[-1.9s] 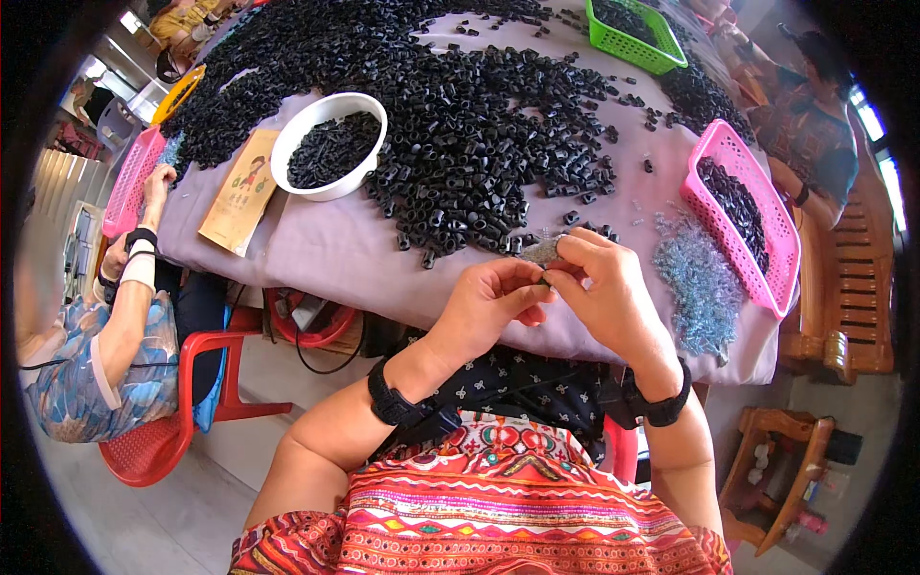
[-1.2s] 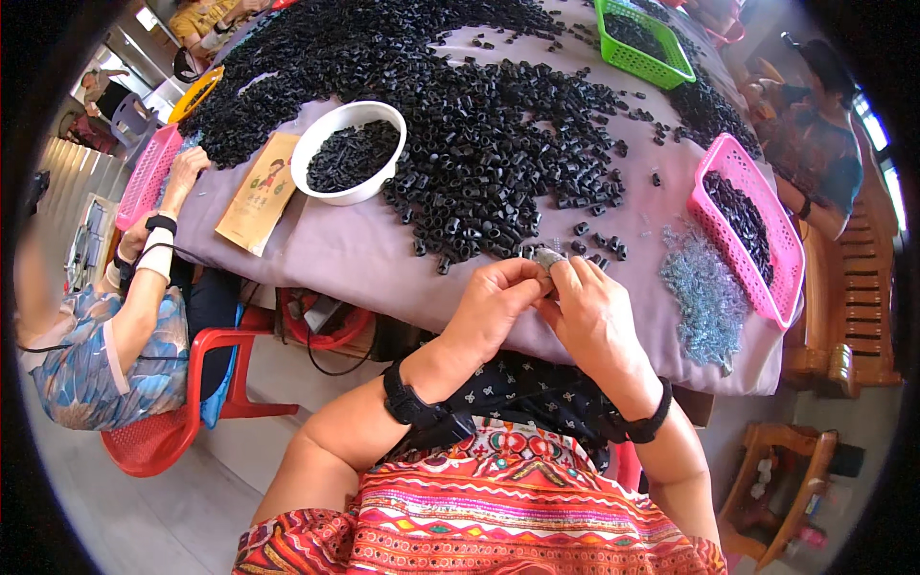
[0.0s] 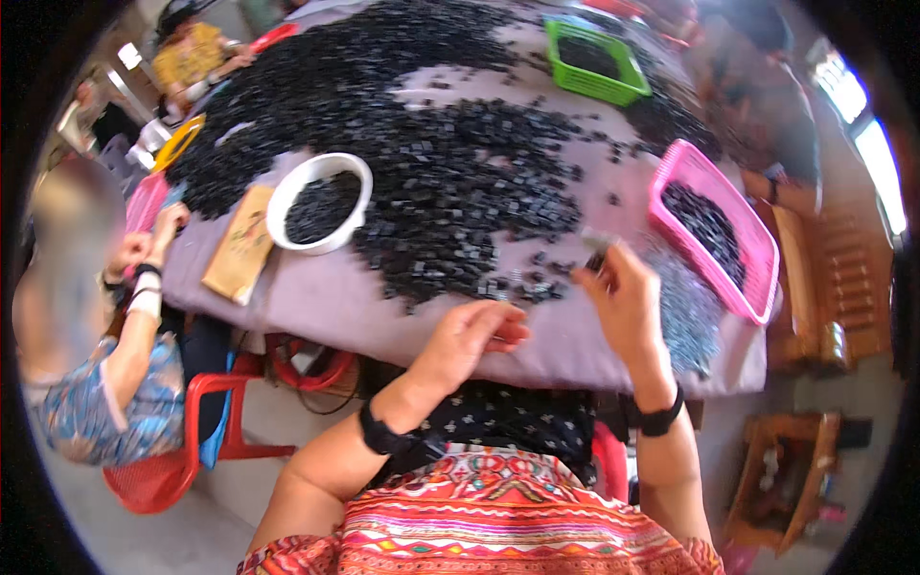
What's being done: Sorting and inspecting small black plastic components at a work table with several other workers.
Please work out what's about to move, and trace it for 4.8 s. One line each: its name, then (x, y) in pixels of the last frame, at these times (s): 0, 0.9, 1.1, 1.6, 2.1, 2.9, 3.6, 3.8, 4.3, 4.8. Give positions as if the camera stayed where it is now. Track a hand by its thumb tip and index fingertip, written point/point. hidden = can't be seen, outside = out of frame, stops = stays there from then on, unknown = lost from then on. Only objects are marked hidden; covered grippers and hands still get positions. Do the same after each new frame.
left hand: (502, 304)/(522, 317) (517, 327)/(529, 324) (501, 333)/(510, 330) (511, 329)/(521, 311) (516, 320)/(519, 305) (520, 334)/(524, 334) stops
right hand: (584, 277)/(595, 250) (545, 284)/(545, 276) (532, 271)/(529, 265) (557, 286)/(558, 278) (551, 314)/(553, 307) (530, 326)/(532, 321) (537, 294)/(544, 290) (518, 257)/(514, 247) (575, 244)/(580, 234) (533, 236)/(528, 226)

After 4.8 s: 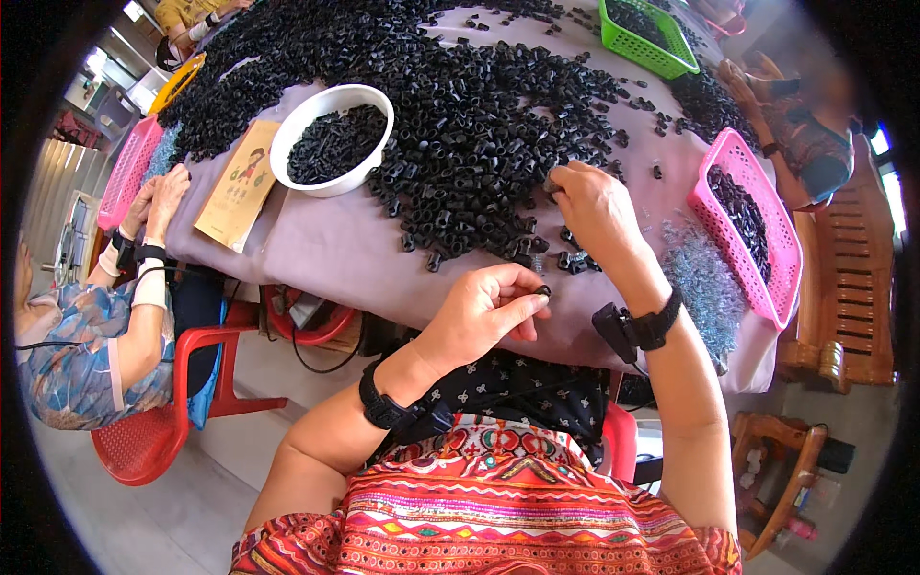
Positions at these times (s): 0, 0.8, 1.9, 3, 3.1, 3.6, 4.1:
small black plastic cap: (543, 290) (538, 283) (543, 288) (538, 284) (537, 278) (539, 271) (539, 278)
left hand: (540, 301)/(544, 294) (537, 295)/(541, 289) (543, 297)/(546, 293) (534, 288)/(539, 285) (530, 282)/(537, 280) (531, 270)/(543, 271) (533, 282)/(540, 301)
right hand: (562, 195)/(557, 183) (567, 221)/(559, 204) (561, 281)/(559, 268) (550, 288)/(548, 276) (551, 290)/(558, 275) (528, 282)/(547, 273) (528, 298)/(553, 285)

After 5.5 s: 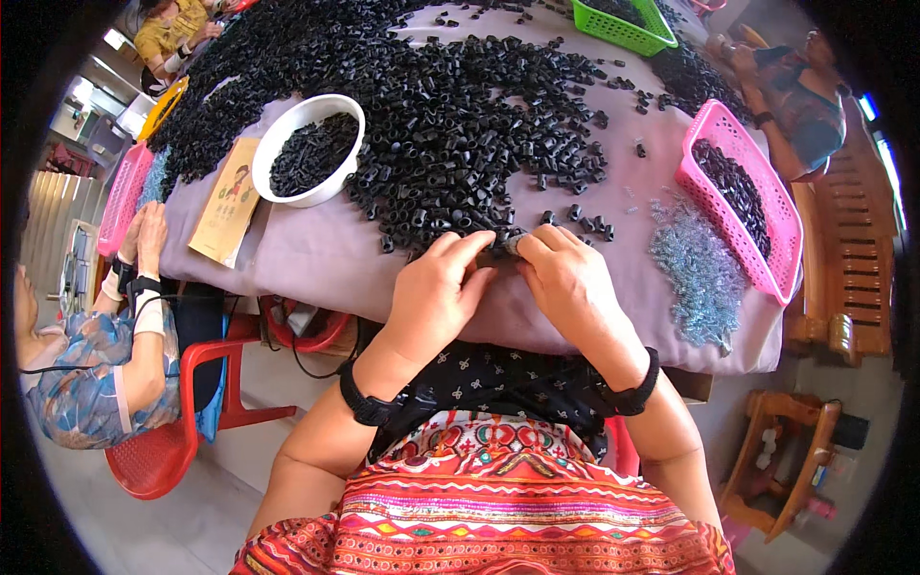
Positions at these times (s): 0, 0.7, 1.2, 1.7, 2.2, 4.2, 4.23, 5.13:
small black plastic cap: hidden (479, 253) (487, 267) (495, 282) (494, 277) (518, 272) stops
left hand: (483, 271)/(489, 238) (480, 265)/(480, 235) (486, 272)/(488, 260) (490, 287)/(495, 269) (493, 288)/(496, 274) (512, 285)/(517, 281) (513, 287)/(518, 284) (514, 277)/(522, 274)
right hand: (528, 266)/(524, 256) (549, 268)/(551, 257) (542, 275)/(556, 268) (538, 279)/(555, 271) (548, 271)/(565, 266) (528, 272)/(521, 261) (528, 273)/(521, 262) (533, 279)/(542, 267)

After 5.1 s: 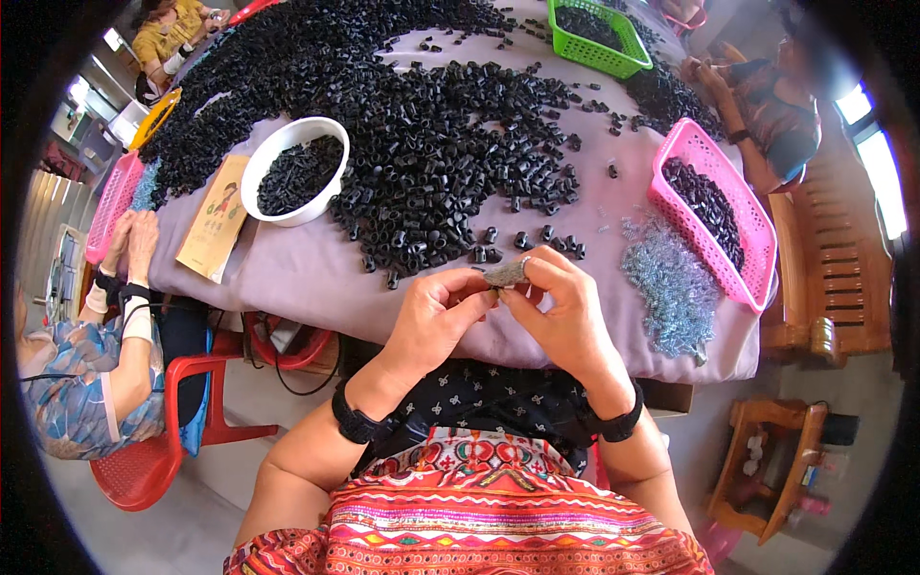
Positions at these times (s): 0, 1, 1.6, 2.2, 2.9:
right hand: (509, 296)/(518, 284) (487, 307)/(509, 287) (704, 182)/(727, 163) (828, 217)/(786, 169) (824, 228)/(788, 179)

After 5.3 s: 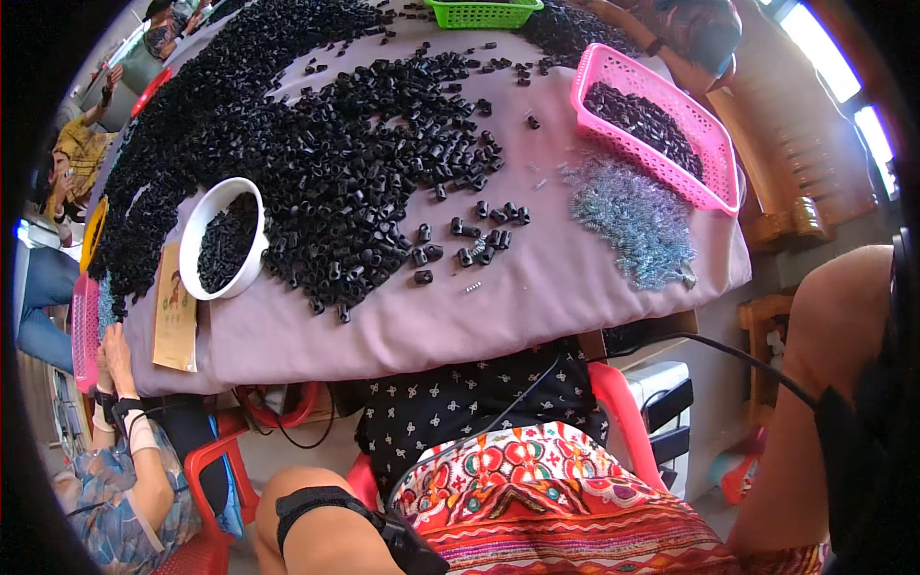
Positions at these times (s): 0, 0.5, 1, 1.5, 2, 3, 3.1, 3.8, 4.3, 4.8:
small black plastic cap: (423, 276) (423, 276) (423, 276) (423, 276) hidden hidden hidden (453, 302) (441, 298) (430, 295)
right hand: (689, 179)/(655, 160) (681, 203)/(653, 186) (651, 223)/(630, 207) (630, 222)/(612, 204) (485, 297)/(486, 283) (466, 297)/(485, 287) (468, 298)/(488, 289) (464, 301)/(457, 280) (459, 298)/(451, 282) (425, 324)/(398, 310)

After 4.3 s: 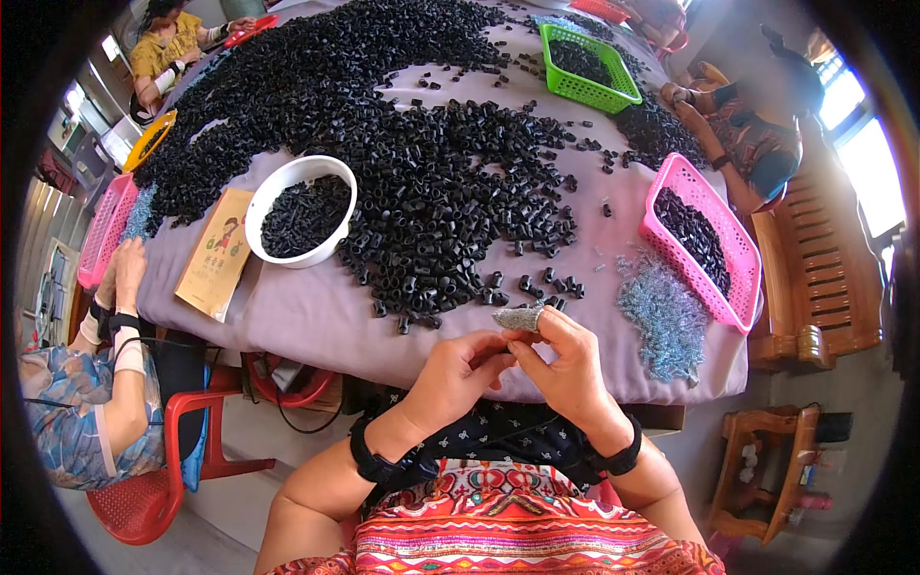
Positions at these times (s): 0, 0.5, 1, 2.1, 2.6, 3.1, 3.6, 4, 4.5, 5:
small black plastic cap: (494, 339) (484, 332) (474, 326) (481, 334) (481, 333) (479, 334) (479, 333) (478, 332) (478, 333) (487, 316)
left hand: (510, 359)/(516, 345) (479, 339)/(486, 330) (478, 333)/(481, 324) (483, 344)/(485, 331) (481, 342)/(484, 330) (479, 343)/(485, 332) (480, 341)/(483, 330) (476, 340)/(482, 330) (476, 341)/(481, 331) (490, 325)/(498, 313)
right hand: (515, 344)/(514, 329) (488, 358)/(472, 341) (506, 265)/(490, 250) (521, 295)/(506, 271) (517, 262)/(524, 256) (476, 265)/(478, 252) (519, 256)/(530, 248) (485, 254)/(490, 244) (485, 265)/(484, 253) (493, 309)/(487, 298)

